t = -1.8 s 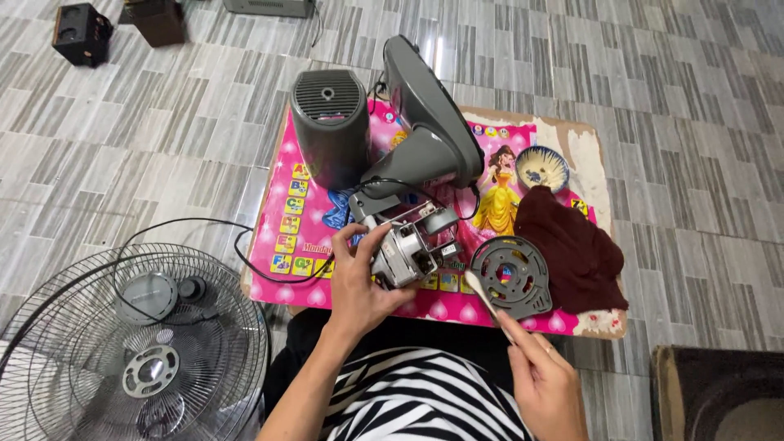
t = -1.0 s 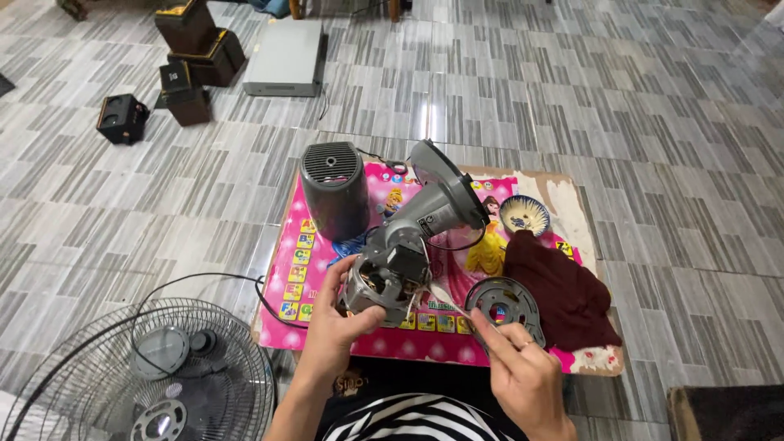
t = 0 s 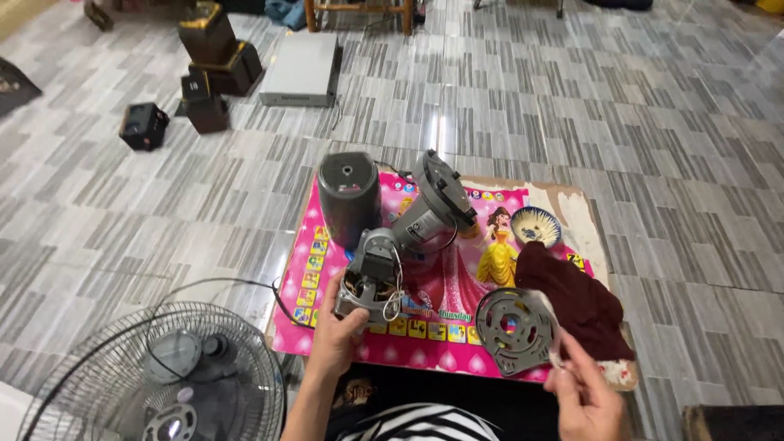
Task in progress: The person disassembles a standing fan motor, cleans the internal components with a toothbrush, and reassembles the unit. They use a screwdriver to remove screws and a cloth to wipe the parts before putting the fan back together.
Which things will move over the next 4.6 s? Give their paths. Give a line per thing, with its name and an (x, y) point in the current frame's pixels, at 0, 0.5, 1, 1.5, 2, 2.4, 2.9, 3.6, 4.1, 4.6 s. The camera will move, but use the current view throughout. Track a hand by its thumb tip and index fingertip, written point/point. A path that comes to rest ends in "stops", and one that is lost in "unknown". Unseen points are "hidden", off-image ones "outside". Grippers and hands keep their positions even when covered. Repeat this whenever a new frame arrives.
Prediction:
gray fan body with motor: (404, 233) (407, 239) (410, 238) (415, 239) (425, 240) (418, 241) (406, 239) (423, 241) (422, 236) (419, 242)
white toothbrush: (551, 331) (422, 273) (453, 282) (422, 268) (459, 267) (581, 308) (553, 303) (572, 255) (565, 282) (665, 332)
maroon cloth: (576, 300) (576, 300) (576, 300) (576, 300) (576, 300) (576, 300) (576, 300) (576, 300) (621, 309) (606, 312)
left hand: (365, 317)/(351, 271) (372, 323)/(355, 275) (376, 327)/(357, 276) (379, 326)/(360, 276) (397, 338)/(374, 279) (385, 338)/(370, 275) (388, 339)/(376, 281) (397, 344)/(380, 285) (391, 341)/(374, 284) (386, 344)/(370, 287)
right hand: (553, 379)/(557, 339) (463, 316)/(438, 282) (490, 324)/(467, 290) (463, 299)/(437, 274) (484, 308)/(474, 279) (586, 359)/(590, 327) (578, 347)/(570, 316) (579, 271)/(577, 249) (559, 290)/(581, 268) (634, 319)/(638, 313)

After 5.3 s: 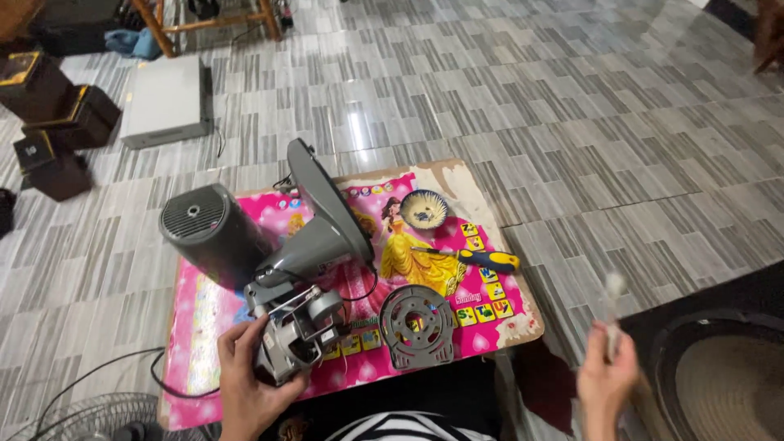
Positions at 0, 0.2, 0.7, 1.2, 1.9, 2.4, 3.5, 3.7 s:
gray fan body with motor: (306, 255) (306, 253) (300, 260) (295, 257) (287, 269) stops
white toothbrush: (611, 318) (498, 291) (440, 306) stops
gray vented motor cover: (214, 235) (214, 235) (214, 235) (214, 235) (214, 235) (214, 235) (202, 237) (173, 218)
round gray perforated plate: (416, 326) (416, 326) (403, 329) (401, 328) (371, 348) stops
left hand: (305, 373)/(265, 318) (303, 371)/(262, 320) (301, 374)/(255, 322) (302, 371)/(256, 324) (295, 385)/(250, 333) (286, 389)/(245, 338) (210, 253)/(131, 202) (212, 257)/(90, 198)
right hand: (593, 335)/(592, 325) (504, 301)/(505, 290) (399, 355)/(413, 295) (389, 350)/(407, 295) (463, 294)/(472, 259) (470, 286)/(475, 265) stops

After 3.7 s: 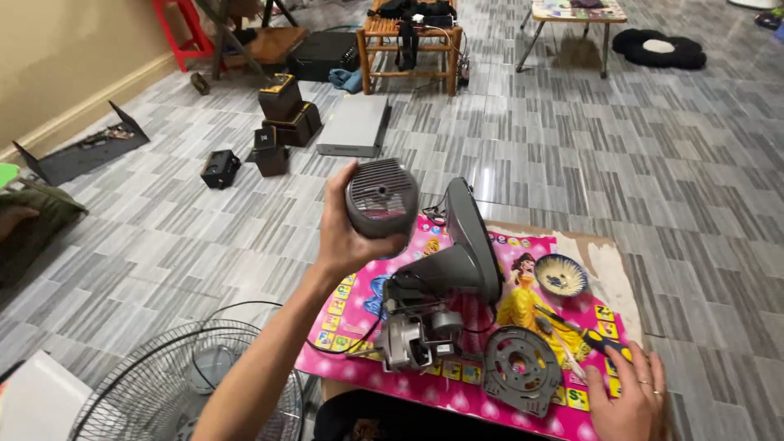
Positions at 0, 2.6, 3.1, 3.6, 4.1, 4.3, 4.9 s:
gray vented motor cover: (381, 200) (550, 406) (556, 368) (557, 367) (562, 372) (555, 379) (553, 369)
left hand: (400, 235)/(357, 167) (424, 365)/(387, 303) (420, 365)/(380, 299) (422, 371)/(380, 307) (413, 366)/(373, 306) (409, 364)/(369, 307) (410, 368)/(370, 314)
right hand: (592, 373)/(608, 352) outside/(607, 428) (613, 425)/(613, 391) (628, 420)/(608, 379) (629, 424)/(610, 383) (620, 430)/(605, 388) (623, 414)/(600, 374)

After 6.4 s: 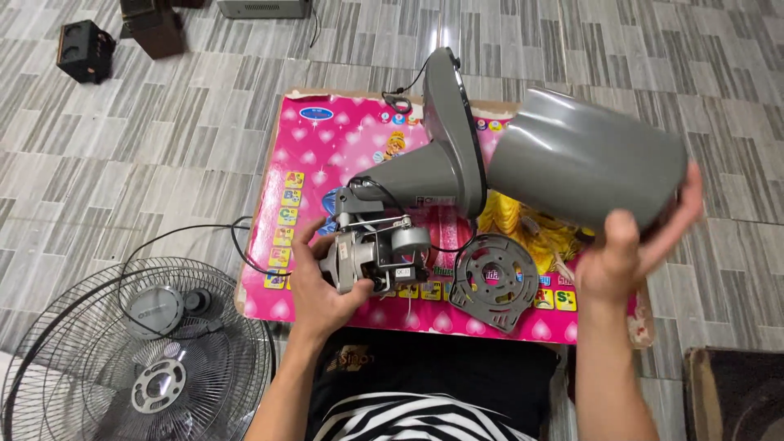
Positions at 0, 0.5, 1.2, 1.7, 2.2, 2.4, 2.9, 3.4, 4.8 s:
gray fan body with motor: (410, 184) (409, 182) (407, 181) (400, 180) (392, 173) (387, 177) stops
white toothbrush: (562, 268) (562, 268) (562, 268) (563, 255) (395, 196) (367, 206) (370, 162) (359, 186) (366, 213)
gray vented motor cover: (588, 165) (526, 96) (495, 98) (486, 96) stops
left hand: (365, 281)/(321, 219) (382, 291)/(323, 226) (381, 305)/(320, 248) (383, 299)/(323, 244) (386, 296)/(328, 243) (387, 296)/(330, 246) (390, 296)/(323, 248) (389, 296)/(326, 250) (383, 294)/(324, 252)
right hand: (618, 216)/(689, 159) (579, 82)/(582, 76) (539, 101)/(546, 91) (557, 263)/(568, 243) (441, 243)/(434, 217) (415, 213)/(411, 203) (410, 175)/(404, 166) (418, 204)/(405, 187) (407, 220)/(410, 217)

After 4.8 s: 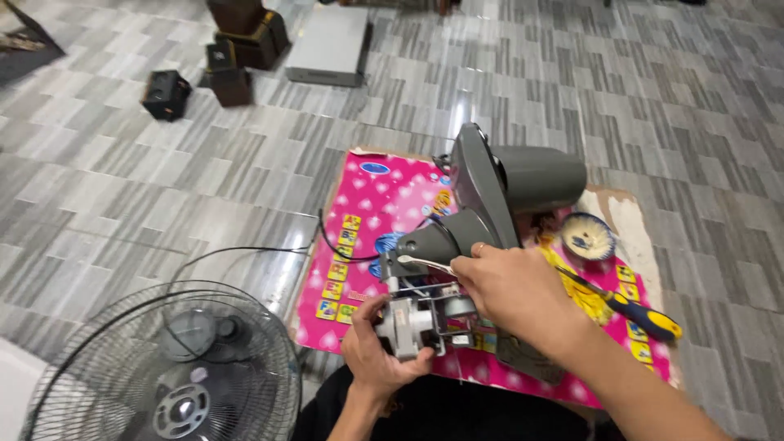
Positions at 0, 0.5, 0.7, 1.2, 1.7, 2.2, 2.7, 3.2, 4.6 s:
gray fan body with motor: (451, 239) (455, 235) (462, 233) (458, 238) (451, 244) (456, 242) (452, 235) (471, 225) (452, 262)
white toothbrush: (435, 265) (413, 254) (411, 249) (410, 250) (433, 269) (410, 254) (416, 254) (402, 247) (421, 236)
right hand: (466, 276)/(470, 274) (444, 283)/(447, 279) (442, 278)/(444, 278) (443, 279)/(447, 278) (465, 301)/(468, 293) (437, 285)/(438, 266) (431, 271)/(449, 276) (430, 261)/(442, 261) (438, 246)/(434, 244)

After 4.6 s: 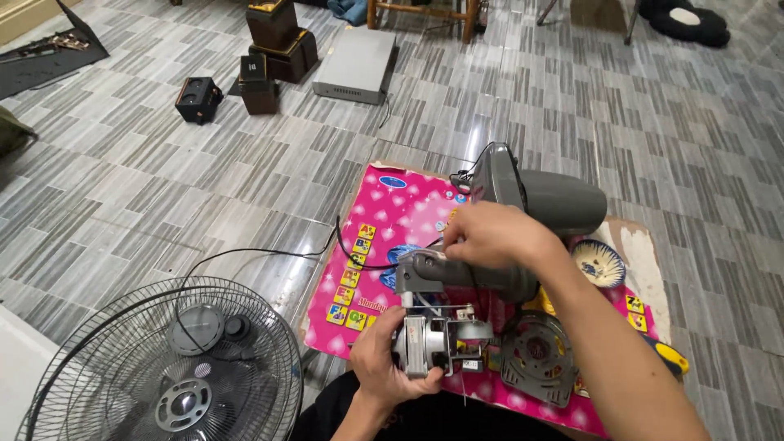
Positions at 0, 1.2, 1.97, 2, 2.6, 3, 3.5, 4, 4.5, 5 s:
gray fan body with motor: (466, 272) (469, 259) (459, 208) (460, 209) (459, 215) (473, 209) (468, 204) (470, 206) (466, 199) (467, 210)
white toothbrush: (435, 246) (542, 237) (500, 237) (498, 235) (491, 233) (520, 303) (497, 321) (494, 310) (478, 311) (491, 293)
left hand: (447, 365)/(404, 307) (434, 283)/(423, 280) (446, 328)/(409, 293) (453, 333)/(416, 295) (460, 350)/(446, 289) (469, 347)/(453, 296) (474, 343)/(457, 302) stops
right hand: (452, 257)/(448, 255) (508, 274)/(531, 283) (477, 236)/(472, 225) (476, 234)/(471, 227) (493, 233)/(483, 217) (550, 338)/(541, 318) (545, 350)/(513, 315) (548, 346)/(509, 312) (539, 360)/(491, 319) (541, 336)/(502, 293)

